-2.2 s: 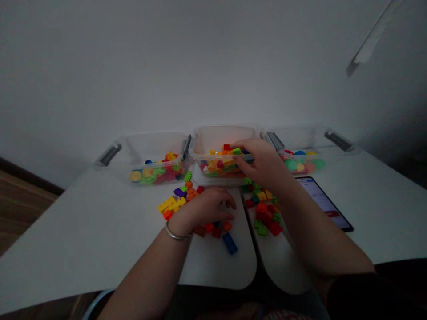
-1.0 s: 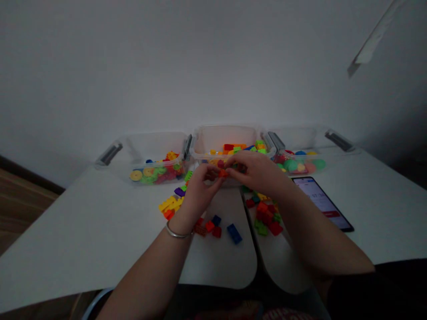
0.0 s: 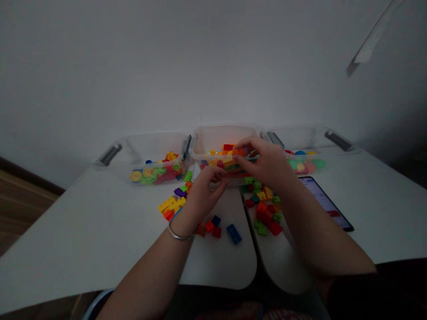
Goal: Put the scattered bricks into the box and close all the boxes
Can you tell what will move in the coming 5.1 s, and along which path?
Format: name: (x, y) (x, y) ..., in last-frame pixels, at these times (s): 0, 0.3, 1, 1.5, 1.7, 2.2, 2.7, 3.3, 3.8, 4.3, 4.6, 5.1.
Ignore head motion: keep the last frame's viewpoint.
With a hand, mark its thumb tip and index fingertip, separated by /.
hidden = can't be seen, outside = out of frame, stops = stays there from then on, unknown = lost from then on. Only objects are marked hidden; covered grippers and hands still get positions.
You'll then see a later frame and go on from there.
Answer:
blue brick: (234, 234) (234, 234) (234, 234) (236, 234) (234, 218) (227, 181) (219, 172) (243, 142) (247, 147) (250, 150) stops
left hand: (225, 181)/(225, 176) (229, 189)/(231, 186) (237, 227)/(243, 215) (231, 228)/(240, 228) (229, 213)/(234, 212) (222, 184)/(220, 183) (219, 177)/(215, 174) (218, 178)/(219, 175) (220, 181)/(222, 181) (222, 186)/(224, 183) (221, 187)/(223, 184) (216, 188)/(216, 187)
right hand: (235, 157)/(235, 152) (240, 150)/(240, 148) (235, 157)/(239, 158) (234, 156)/(237, 155) (234, 156)/(237, 154) (231, 161)/(228, 157) (224, 175)/(218, 168) (250, 145)/(244, 142) (245, 150)/(245, 156) (248, 146)/(243, 145) (269, 159)/(261, 155) (268, 195)/(269, 177)

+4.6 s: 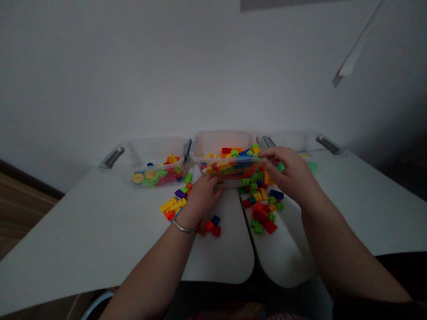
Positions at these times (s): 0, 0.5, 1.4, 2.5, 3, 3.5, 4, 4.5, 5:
long dark blue brick: (276, 195) hidden hidden (277, 205) (265, 201) (251, 197) (238, 192) stops
bunch of red, green and orange bricks: (262, 204) (262, 204) (263, 215) (263, 214) (258, 214) (252, 210) (238, 208) (249, 208) (250, 205)
bunch of yellow, orange and red bricks: (177, 203) (177, 203) (200, 208) (184, 216) stops
left hand: (221, 187)/(223, 185) (217, 188)/(217, 188) (208, 225)/(200, 197) (259, 241)/(258, 207) (245, 219)/(252, 211) (245, 217)/(250, 205) (229, 206)/(236, 196) (234, 209)/(237, 193) (237, 214)/(239, 209)
right hand: (263, 162)/(257, 159) (263, 194)/(264, 178) (267, 201)/(270, 185) (269, 207)/(279, 192) unknown

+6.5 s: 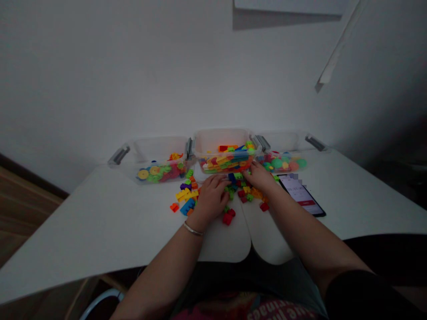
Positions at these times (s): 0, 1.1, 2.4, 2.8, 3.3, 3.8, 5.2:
long yellow brick: hidden (256, 205) hidden (254, 198) (255, 196) (251, 193) (233, 138)
bunch of red, green and orange bricks: (242, 193) (242, 193) (240, 192) (243, 195) (251, 191) (244, 189) (248, 182)
left hand: (226, 193)/(231, 184) (225, 190)/(226, 182) (230, 201)/(234, 189) (231, 196)/(234, 186) (247, 194)/(249, 183) (237, 192)/(240, 183) (234, 185)/(237, 179)
right hand: (243, 170)/(245, 165) (257, 182)/(260, 175) (241, 196)/(248, 183) (251, 204)/(254, 187) (254, 200)/(255, 191) (253, 197)/(252, 190) (241, 138)/(233, 137)

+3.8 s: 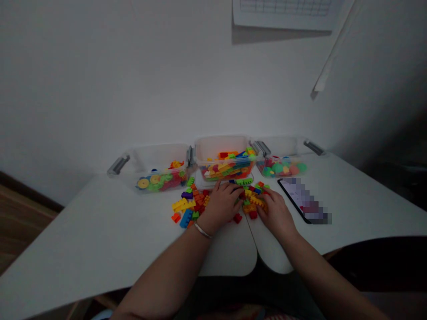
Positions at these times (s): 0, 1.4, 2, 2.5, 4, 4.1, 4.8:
long yellow brick: (256, 201) (237, 145) (239, 153) (235, 154) (237, 150) stops
long dark blue brick: (233, 182) hidden hidden hidden (235, 181) (235, 180) (258, 208)
bunch of red, green and orange bricks: (250, 196) (253, 187) stops
left hand: (243, 200)/(245, 191) (239, 193)/(241, 187) (238, 192)/(240, 185) (237, 191)/(241, 183) (232, 192)/(229, 184) stops
right hand: (258, 205)/(257, 197) (245, 146)/(236, 145) (247, 150)/(236, 152) (238, 157)/(229, 156) (238, 175)/(236, 178) (237, 175)/(235, 177) (242, 158)/(242, 160)

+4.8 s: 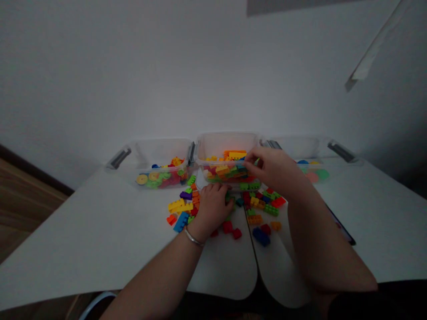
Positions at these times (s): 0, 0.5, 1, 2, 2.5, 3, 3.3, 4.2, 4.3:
long dark blue brick: (261, 236) (286, 269) stops
small green brick: hidden hidden hidden (233, 175) (262, 157) hidden hidden hidden hidden
small green square brick: hidden hidden hidden (231, 184) (229, 182) (224, 177) (227, 179) (241, 160) (251, 151)
left hand: (231, 200)/(228, 190) (233, 198)/(231, 193) (233, 209)/(233, 199) (230, 188)/(229, 181) (227, 186)/(226, 178) (224, 182)/(219, 172) (227, 185)/(224, 175) (227, 187)/(226, 180) (226, 187)/(227, 182)
right hand: (246, 164)/(246, 166) (238, 169)/(241, 170) (238, 163)/(241, 161) (228, 177)/(223, 175) (251, 152)/(242, 150) (241, 161)/(237, 154) (239, 163)/(234, 161) (244, 160)/(242, 160) (252, 153)/(249, 152)

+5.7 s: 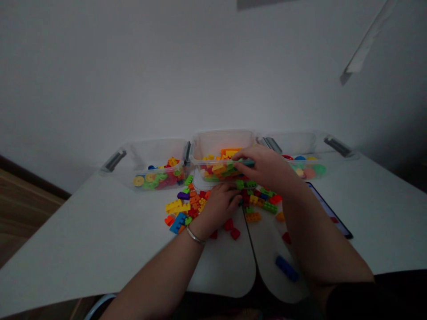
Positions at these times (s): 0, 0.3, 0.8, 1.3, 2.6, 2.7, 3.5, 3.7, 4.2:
lime green brick: (240, 185) (234, 174) (230, 171) (254, 144) (253, 149) (253, 149) (253, 149) hidden hidden
small red brick: hidden hidden hidden hidden (221, 184) (221, 183) (220, 179) (240, 160) (256, 151)
left hand: (241, 196)/(245, 195) (225, 185)/(236, 186) (211, 181)/(228, 178) (229, 208)/(239, 200) (226, 187)/(221, 172) (226, 187)/(220, 172) (223, 187)/(219, 176) (225, 190)/(223, 175) (224, 196)/(223, 191)
right hand: (236, 163)/(233, 161) (234, 174)/(227, 170) (235, 176)/(223, 168) (256, 152)/(249, 139) (237, 168)/(233, 168) (233, 173)/(231, 174) (224, 182)/(222, 176) (240, 160)/(239, 157) (252, 154)/(256, 156)

